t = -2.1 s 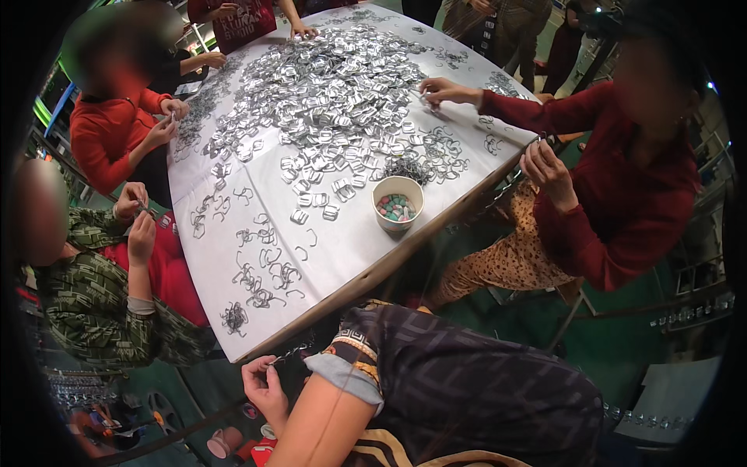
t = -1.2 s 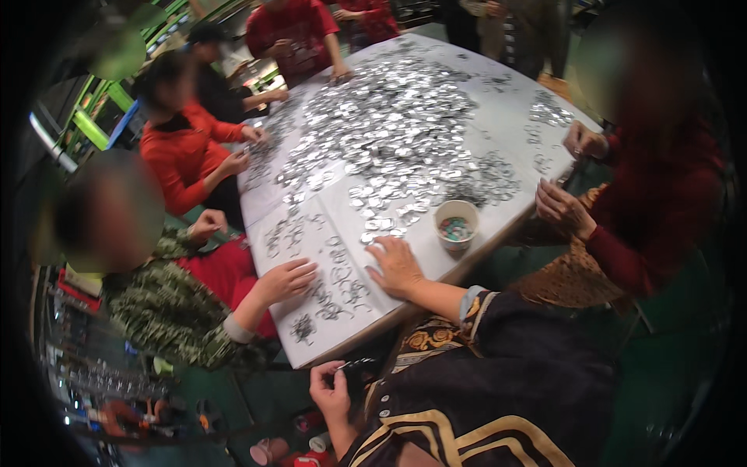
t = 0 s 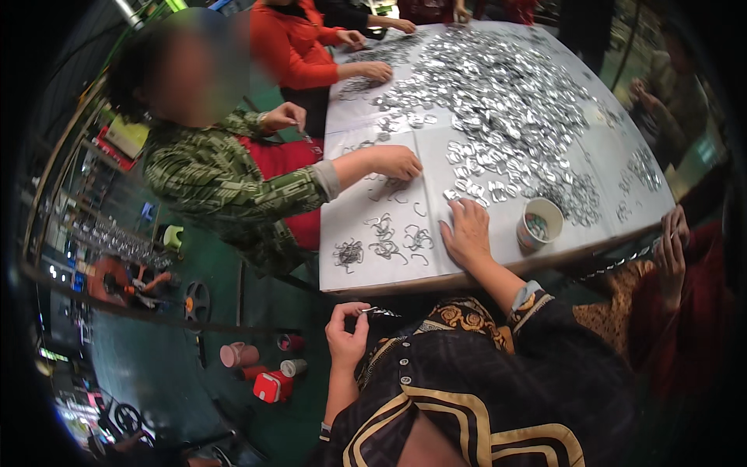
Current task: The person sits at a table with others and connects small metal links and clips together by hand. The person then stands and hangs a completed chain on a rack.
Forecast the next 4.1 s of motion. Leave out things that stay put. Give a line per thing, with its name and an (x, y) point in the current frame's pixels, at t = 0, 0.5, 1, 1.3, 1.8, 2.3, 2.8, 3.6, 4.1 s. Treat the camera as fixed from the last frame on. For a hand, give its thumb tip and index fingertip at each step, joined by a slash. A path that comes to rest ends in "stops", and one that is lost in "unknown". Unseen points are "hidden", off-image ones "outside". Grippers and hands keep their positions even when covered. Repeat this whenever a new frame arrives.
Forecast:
left hand: (363, 315)/(364, 310) (363, 311)/(363, 305) (366, 310)/(366, 304) (373, 310)/(373, 303) (374, 308)/(370, 304) (375, 307)/(375, 299) (374, 319)/(374, 312) (382, 307)/(379, 300) (376, 310)/(378, 302)
right hand: (445, 228)/(454, 206) (455, 212)/(474, 190) (455, 184)/(477, 168) (469, 144)/(493, 131) (472, 128)/(490, 107) (467, 145)/(471, 136) (445, 179)/(458, 167) (481, 126)/(486, 114) (466, 163)/(471, 155)

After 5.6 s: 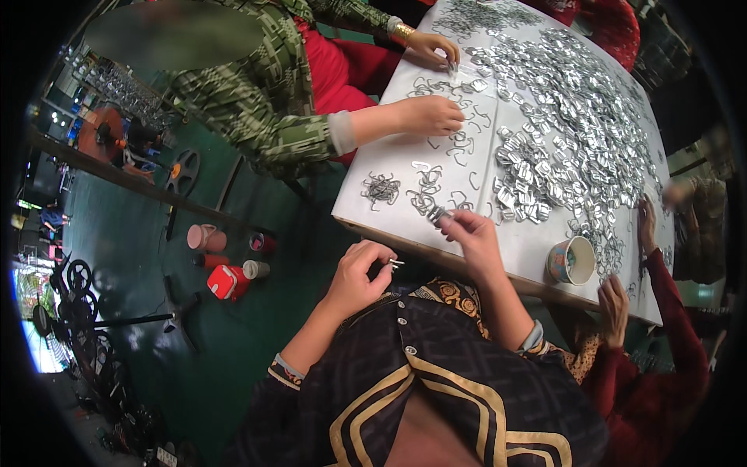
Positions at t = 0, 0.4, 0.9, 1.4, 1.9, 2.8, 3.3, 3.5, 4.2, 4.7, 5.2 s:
chain of metal links and hooks: (394, 264) (398, 256) (394, 264) (400, 261) (402, 264) (424, 254) (411, 258) (412, 264) (408, 268) (410, 267) (417, 266)
square silver metal link: (438, 216) (404, 246) hidden hidden hidden hidden hidden hidden hidden hidden hidden
left hand: (385, 266)/(389, 258) (395, 265)/(390, 259) (384, 272)/(384, 264) (411, 207)/(410, 203) (422, 190)/(423, 192) (420, 231)/(415, 227) (406, 261)/(405, 254) (399, 264)/(400, 259) (396, 268)/(394, 262) (398, 268)/(398, 263) (410, 268)/(407, 263)
right hand: (442, 220)/(438, 216) (406, 255)/(405, 247) (401, 266)/(399, 258) (405, 267)/(405, 260) (408, 271)/(409, 263) (426, 262)/(429, 255) (413, 267)/(417, 261) (481, 223)/(488, 216) (484, 209)/(494, 201) (490, 210)/(497, 203) (430, 250)/(430, 236)

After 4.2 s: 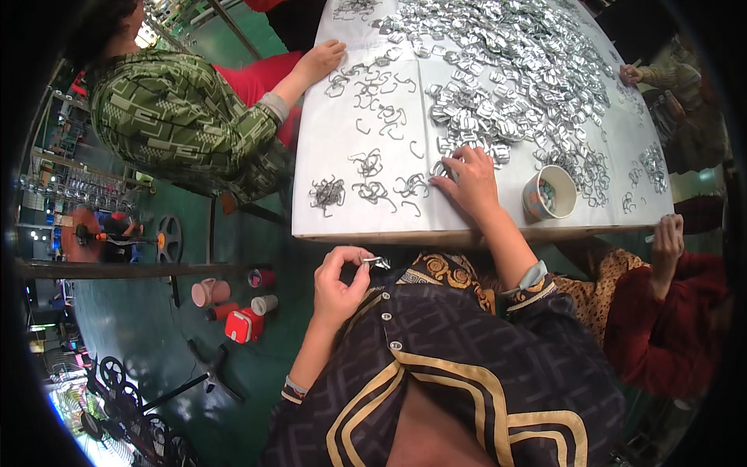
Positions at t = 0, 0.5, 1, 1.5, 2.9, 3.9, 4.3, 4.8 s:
chain of metal links and hooks: (376, 262) (377, 260) (381, 257) (372, 253) (379, 240) (366, 246) (362, 241) (371, 231)
left hand: (364, 265)/(359, 260) (366, 265)/(364, 260) (376, 261)/(370, 258) (364, 260)/(362, 253) (364, 232)/(360, 227) (355, 250)/(347, 251) (350, 247)/(344, 244) (362, 237)/(354, 231)
right hand: (438, 173)/(446, 161) (445, 171)/(450, 161) (389, 237)/(385, 223) (380, 255)/(374, 247) (385, 248)/(382, 237) (454, 161)/(456, 148) (458, 144)/(459, 140) (377, 211)/(375, 201)

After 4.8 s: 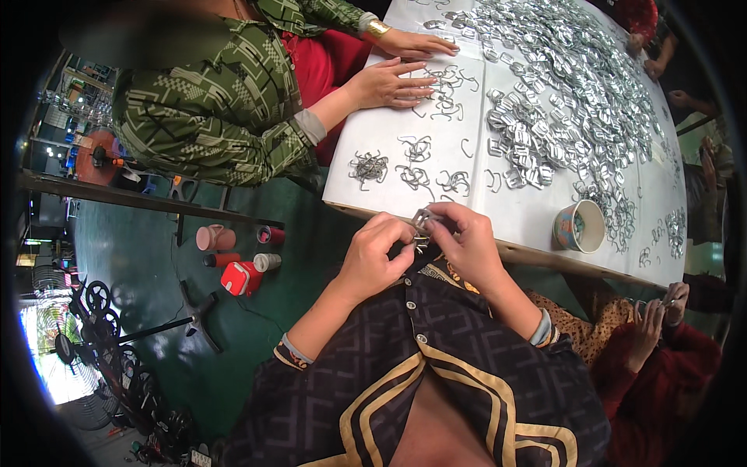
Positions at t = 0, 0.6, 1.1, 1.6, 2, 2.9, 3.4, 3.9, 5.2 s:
chain of metal links and hooks: (420, 243) (418, 252) (418, 278) (416, 275) (425, 261) (417, 265) (418, 261) (431, 264) (429, 256)
left hand: (410, 246)/(405, 241) (398, 237)/(400, 230) (485, 196)/(497, 190) (433, 169)/(441, 163) (417, 220)/(418, 216) (404, 267)/(403, 264) (403, 264)/(404, 259) (421, 269)/(422, 263) (432, 191)/(429, 190)
right hand: (429, 224)/(428, 213) (423, 258)/(423, 251) (423, 281)/(420, 273) (420, 279)/(418, 271) (427, 266)/(429, 260) (492, 204)/(503, 194) (513, 187)/(519, 182) (446, 245)/(447, 234) (439, 262)/(442, 254)

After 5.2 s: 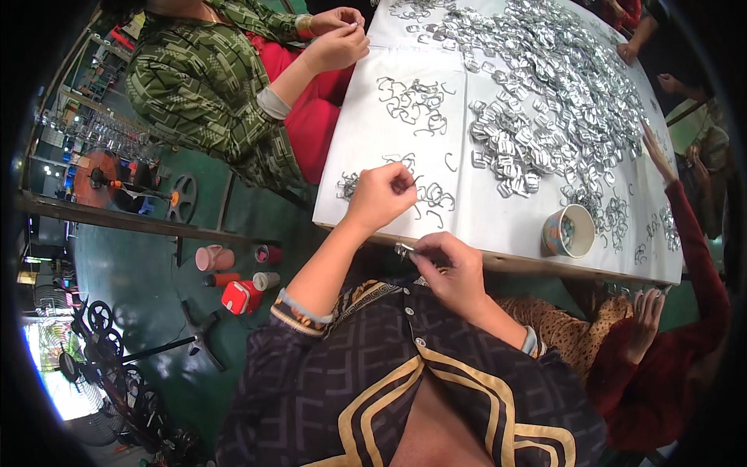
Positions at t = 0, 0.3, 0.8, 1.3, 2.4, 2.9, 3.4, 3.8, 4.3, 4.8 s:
chain of metal links and hooks: (404, 250) (405, 244) (405, 252) (400, 259) (405, 267) (412, 262) (412, 252) (400, 269) (392, 274) (388, 278)
square silver metal link: hidden hidden hidden hidden (491, 200) (413, 245) hidden hidden hidden hidden
curved wire hook: (418, 181) (390, 232) hidden hidden hidden hidden hidden hidden hidden hidden
left hand: (410, 191)/(408, 190) (387, 243)/(385, 237) (392, 252)/(395, 245) (388, 260)/(387, 256) (392, 268)/(393, 265) (405, 269)/(398, 263) (392, 225)/(394, 218) (408, 128)/(422, 111) (410, 157)/(415, 154) (435, 186)/(431, 185)
right hand: (416, 257)/(418, 247) (414, 250)/(419, 240) (428, 242)/(432, 225) (509, 184)/(523, 175) (487, 208)/(494, 195) (420, 249)/(416, 239) (420, 260)/(416, 248) (409, 277)/(405, 267) (402, 281)/(401, 272) (398, 285)/(394, 275)

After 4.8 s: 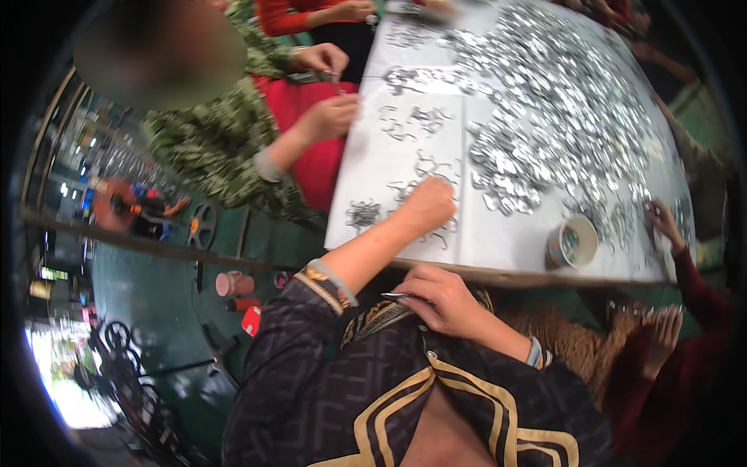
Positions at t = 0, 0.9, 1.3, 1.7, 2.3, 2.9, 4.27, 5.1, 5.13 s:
chain of metal links and hooks: (394, 297) (406, 272) (403, 269) (391, 271) (387, 281) (380, 286) (403, 285) stops
left hand: (444, 209)/(439, 209) (376, 267)/(370, 263) (391, 280)/(383, 276) (382, 276)/(377, 274) (376, 283)/(369, 280) (387, 283)/(383, 274) (396, 287)/(392, 282) (409, 229)/(410, 222) (415, 224)/(416, 217)
right hand: (404, 303)/(400, 293) (418, 272)/(417, 265) (413, 276)/(410, 268) (400, 282)/(400, 272) (484, 216)/(492, 200) (502, 204)/(505, 195) (412, 270)/(406, 260) (403, 292)/(401, 283) (402, 293)/(401, 284)

